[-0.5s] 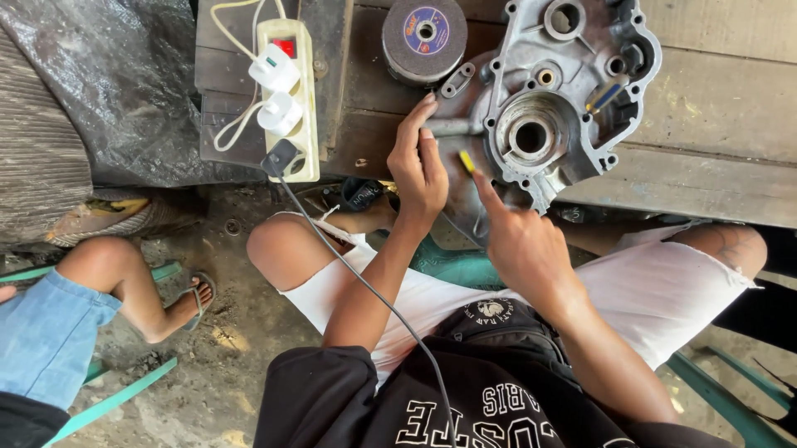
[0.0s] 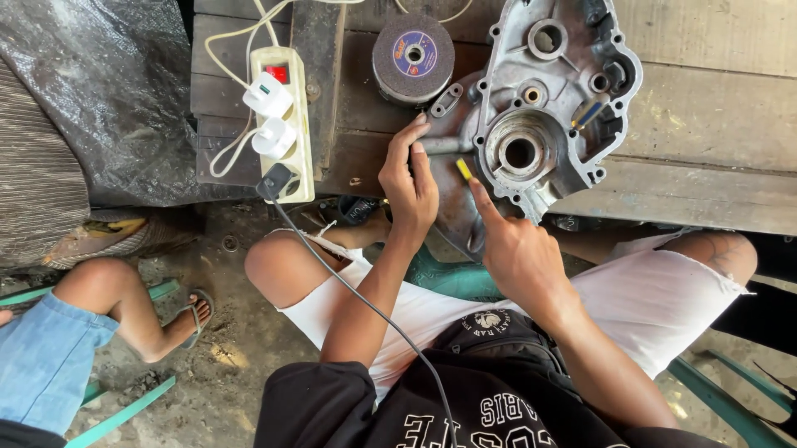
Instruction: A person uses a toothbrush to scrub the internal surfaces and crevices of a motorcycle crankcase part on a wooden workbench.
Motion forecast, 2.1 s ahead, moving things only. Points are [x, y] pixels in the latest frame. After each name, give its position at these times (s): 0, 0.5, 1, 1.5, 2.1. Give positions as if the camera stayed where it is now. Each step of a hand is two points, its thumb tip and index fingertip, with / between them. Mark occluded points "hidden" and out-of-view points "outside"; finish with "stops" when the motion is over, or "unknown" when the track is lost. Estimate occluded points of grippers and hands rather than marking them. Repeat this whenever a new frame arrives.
yellow toothbrush: [466, 173] [458, 167] [461, 189] [466, 208] [470, 216]
right hand: [497, 237]/[475, 186] [491, 229]/[465, 181] [496, 251]/[469, 201] [504, 271]/[476, 221] [505, 269]/[480, 227]

